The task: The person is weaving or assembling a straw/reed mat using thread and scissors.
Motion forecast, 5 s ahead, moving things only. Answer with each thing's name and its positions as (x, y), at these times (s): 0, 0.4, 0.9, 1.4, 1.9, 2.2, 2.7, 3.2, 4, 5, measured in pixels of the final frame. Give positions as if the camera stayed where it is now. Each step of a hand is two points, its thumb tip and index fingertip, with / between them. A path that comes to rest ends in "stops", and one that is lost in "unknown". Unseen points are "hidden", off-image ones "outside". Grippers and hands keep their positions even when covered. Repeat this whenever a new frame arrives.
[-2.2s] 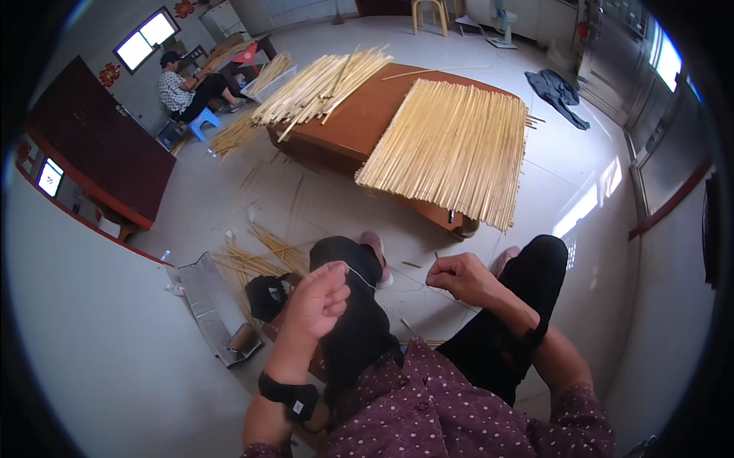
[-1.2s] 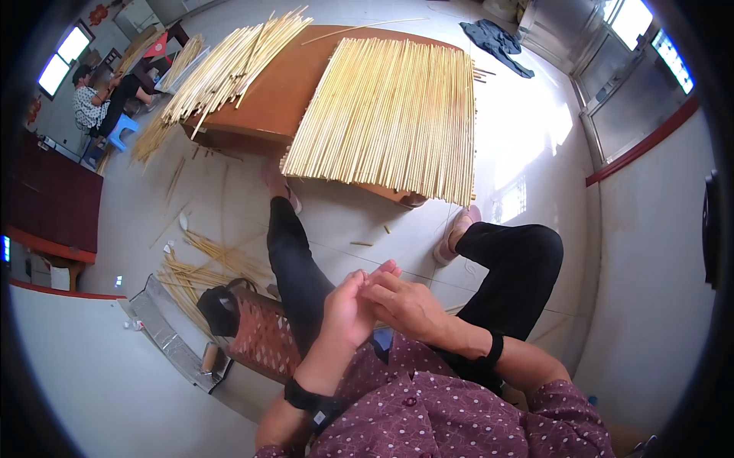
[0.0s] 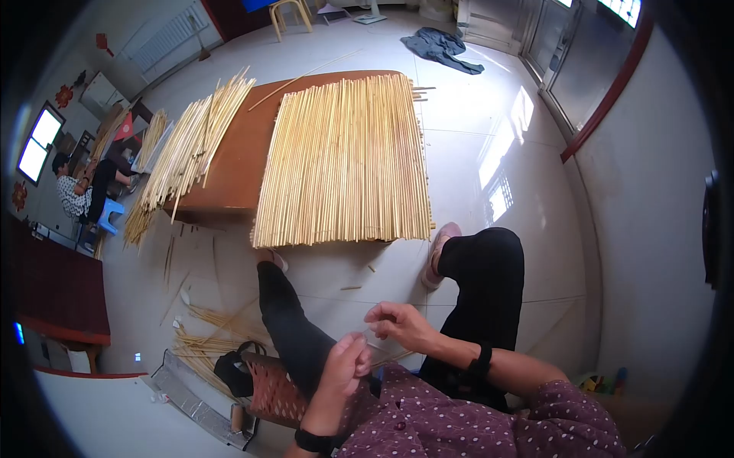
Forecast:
needle with white thread: (367, 332) (365, 320) (364, 330) (372, 329) (459, 263) (430, 290) (430, 329) (433, 336) (434, 340) (423, 304)
left hand: (362, 338)/(363, 341) (353, 339)/(355, 341) (367, 334)/(368, 340) (362, 343)/(363, 346) (330, 300)/(331, 294) (427, 307)/(436, 291) (398, 343)/(401, 349) (386, 362)/(394, 363) (399, 333)/(401, 309) (388, 317)/(390, 318)
right hand: (375, 324)/(370, 320) (375, 316)/(369, 311) (371, 322)/(365, 317) (380, 323)/(379, 326) (482, 223)/(482, 229) (437, 268)/(436, 275) (471, 283)/(470, 291) (480, 287)/(480, 294) (448, 323)/(446, 323) (456, 272)/(456, 272)

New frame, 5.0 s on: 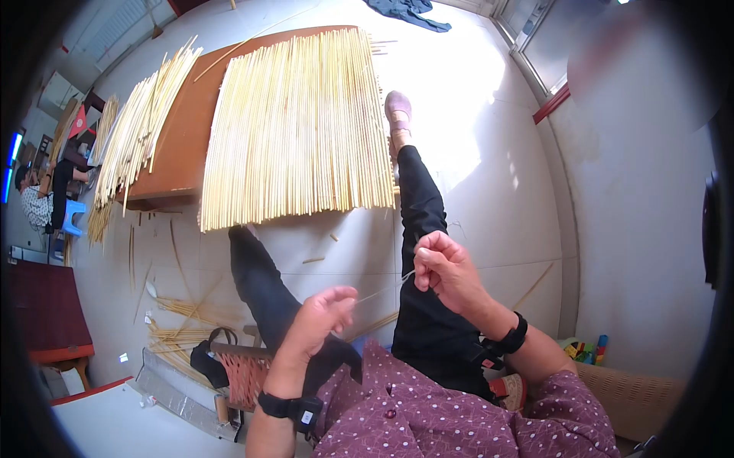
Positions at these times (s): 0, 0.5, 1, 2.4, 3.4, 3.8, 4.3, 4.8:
woven reed mat: (297, 124) (288, 125) (291, 136) (292, 177) stops
left hand: (351, 300)/(354, 300) (221, 219)/(228, 218) (218, 244)/(222, 247) (264, 321)/(246, 303) (266, 323)/(246, 305) (269, 320)/(248, 305) (269, 314)/(252, 302) (264, 316)/(263, 307)
right hand: (426, 248)/(427, 247) (393, 176)/(382, 188) (402, 192)/(400, 194) (429, 198)/(426, 201) stops

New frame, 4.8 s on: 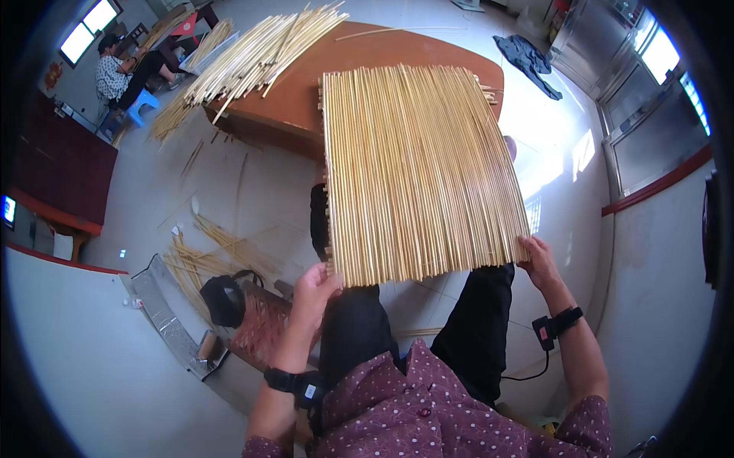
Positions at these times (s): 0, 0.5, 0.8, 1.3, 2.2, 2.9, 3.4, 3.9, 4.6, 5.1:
woven reed mat: (415, 168) (415, 170) (416, 172) (418, 172) (430, 178) (458, 177) (440, 178) (429, 170) (434, 183) (455, 192)
left hand: (340, 275)/(339, 266) (340, 276)/(338, 264) (337, 277)/(335, 264) (354, 285)/(334, 254) (351, 284)/(348, 268) (342, 277)/(340, 266) (374, 293)/(370, 279) (402, 296)/(402, 283) (419, 303)/(420, 293) (410, 261)/(414, 254)
right hand: (523, 236)/(518, 239) (523, 236)/(518, 239) (524, 235)/(518, 239) (522, 237)/(517, 241) (545, 244)/(524, 256) (521, 248)/(514, 247) (511, 246)/(506, 249) (498, 256)/(486, 266) (444, 298)/(439, 301) (458, 303)/(453, 311)

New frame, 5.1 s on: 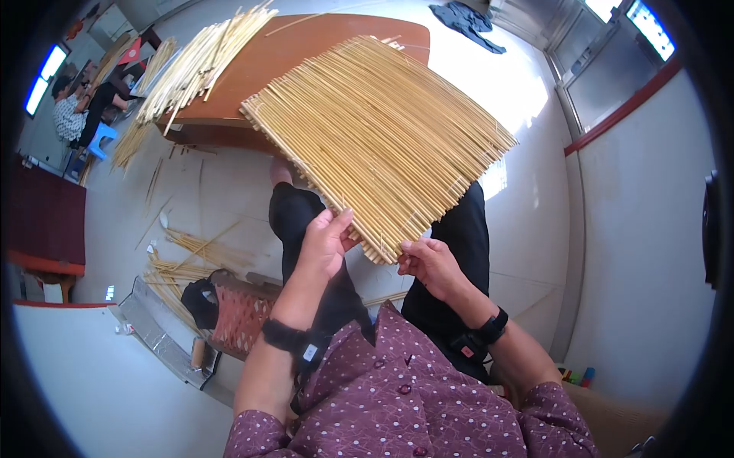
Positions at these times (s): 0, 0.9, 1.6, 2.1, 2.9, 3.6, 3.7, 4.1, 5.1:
woven reed mat: (376, 135) (393, 139) (402, 145) (402, 145) (402, 145) (387, 150) (381, 151) (366, 158) (353, 161)
needle with white thread: hidden (428, 271) (424, 271) (403, 291) (345, 283) hidden hidden hidden hidden
black scissors: hidden hidden (467, 278) (467, 278) (445, 303) (454, 294) (460, 287) (451, 263) (398, 292)
left hand: (347, 208)/(353, 203) (370, 223)/(376, 220) (384, 291)/(385, 281) (398, 307)/(401, 306) (310, 270)/(320, 282) (322, 267)/(331, 270) (328, 261)/(337, 270) (328, 259)/(333, 265) (344, 260)/(348, 261)
right hand: (406, 242)/(403, 252) (458, 274)/(454, 274) (449, 289)/(450, 284) (464, 267)/(456, 265) (444, 314)/(451, 308) (446, 301)/(450, 301) (450, 294)/(454, 292) (455, 273)/(443, 270) (390, 293)/(398, 310)

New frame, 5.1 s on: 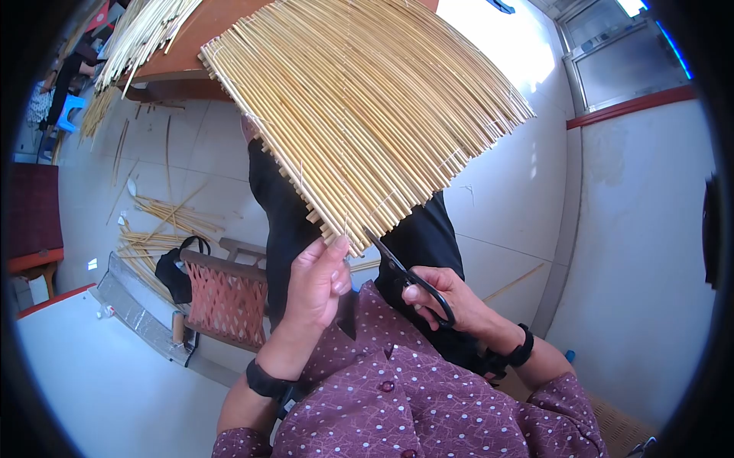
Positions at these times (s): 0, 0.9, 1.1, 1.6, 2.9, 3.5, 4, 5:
black scissors: (408, 277) (405, 283) (404, 283) (407, 281) (393, 283) (404, 278) (393, 266) (391, 232)
right hand: (404, 286)/(411, 303) (415, 285)/(412, 318) (412, 290)/(413, 316) (411, 294)/(421, 312) (388, 303)/(417, 308) (396, 298)/(408, 305) (398, 272)/(408, 300) (401, 255)/(401, 276)

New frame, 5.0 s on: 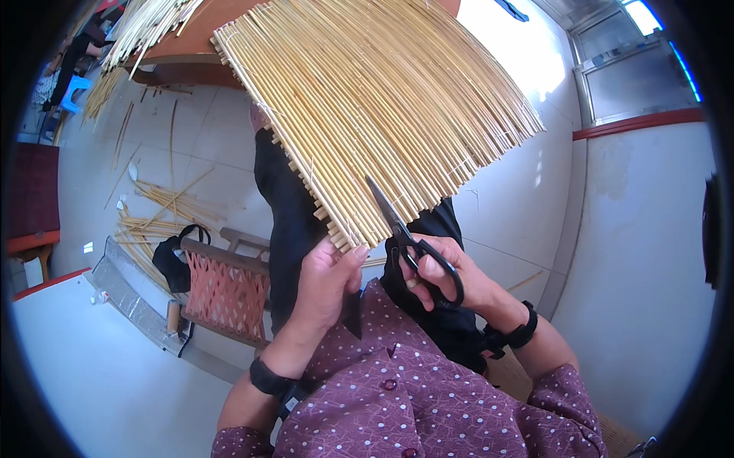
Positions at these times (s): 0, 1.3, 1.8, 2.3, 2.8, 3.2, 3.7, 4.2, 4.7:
black scissors: (403, 235) (402, 272) (404, 259) (411, 279) (407, 284) (405, 275) (416, 246) (413, 265) (404, 281)
right hand: (416, 260)/(411, 280) (394, 285)/(419, 301) (416, 273)/(413, 294) (415, 286)/(431, 314) (401, 303)/(424, 299) (405, 289)/(423, 304) (416, 273)/(422, 281) (410, 283)/(428, 289) (396, 299)/(421, 295)

